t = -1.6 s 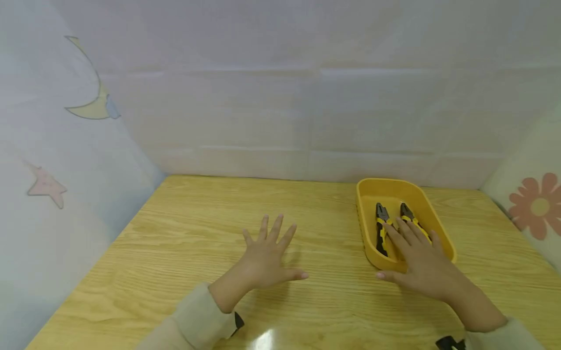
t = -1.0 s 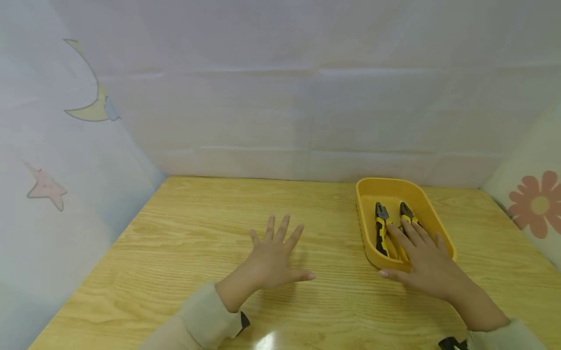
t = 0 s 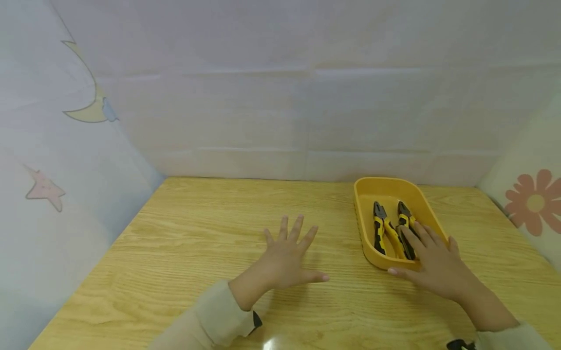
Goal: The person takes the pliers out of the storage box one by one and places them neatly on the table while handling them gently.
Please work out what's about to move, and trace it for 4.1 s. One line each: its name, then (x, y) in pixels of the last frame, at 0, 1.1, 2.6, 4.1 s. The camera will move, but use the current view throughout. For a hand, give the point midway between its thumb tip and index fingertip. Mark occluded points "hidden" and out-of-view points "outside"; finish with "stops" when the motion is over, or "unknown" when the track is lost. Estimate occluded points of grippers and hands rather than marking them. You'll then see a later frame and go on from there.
left hand: (329, 251) (348, 251) (382, 252) (403, 251)
right hand: (404, 245) (421, 246) (434, 245) (439, 248)

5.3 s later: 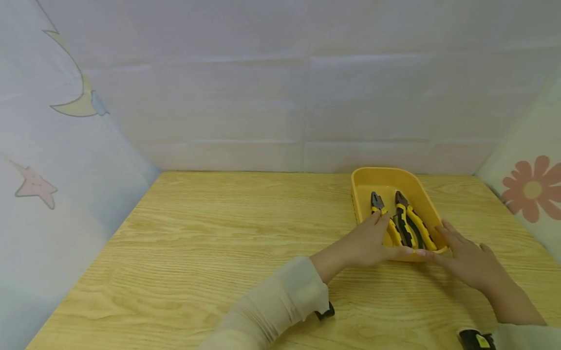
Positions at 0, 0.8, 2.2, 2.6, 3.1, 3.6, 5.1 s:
left hand: (410, 229) (412, 224) (405, 238) (405, 239) (402, 241) (399, 239) (398, 235)

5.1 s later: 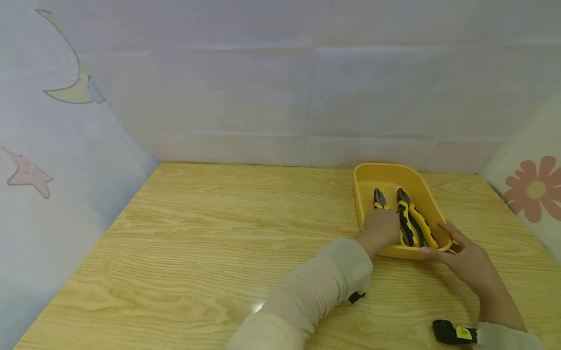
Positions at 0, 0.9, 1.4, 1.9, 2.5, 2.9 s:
yellow and black pliers: (381, 205) (387, 206) (391, 207) (394, 202) (386, 198) (382, 195)
left hand: (400, 233) (396, 224) (395, 222) (397, 223) (392, 215) (389, 215)

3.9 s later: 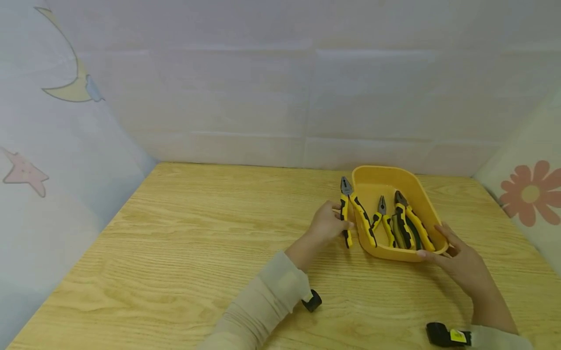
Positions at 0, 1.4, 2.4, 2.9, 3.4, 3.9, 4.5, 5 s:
yellow and black pliers: (348, 199) (335, 209) stops
left hand: (354, 217) (341, 224) (339, 227) (339, 226) (338, 223) (340, 228) (343, 234) (343, 234)

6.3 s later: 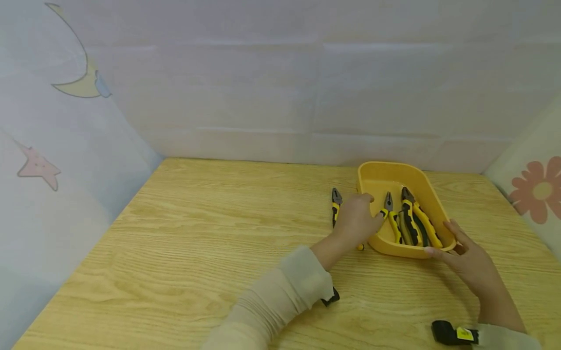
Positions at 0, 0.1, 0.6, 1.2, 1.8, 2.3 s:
left hand: (384, 208) (391, 211) (408, 220) (414, 220) (421, 226) (423, 237)

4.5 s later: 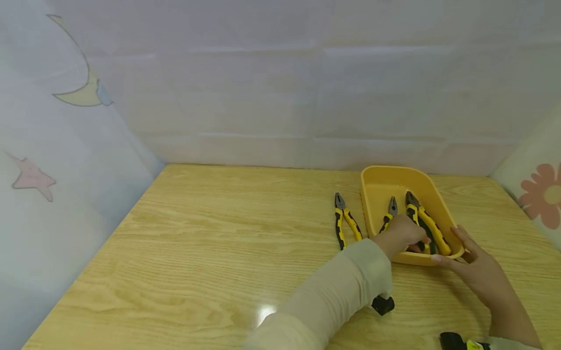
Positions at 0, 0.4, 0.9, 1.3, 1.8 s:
left hand: (433, 242) (432, 237) (428, 230) (433, 228) (430, 225)

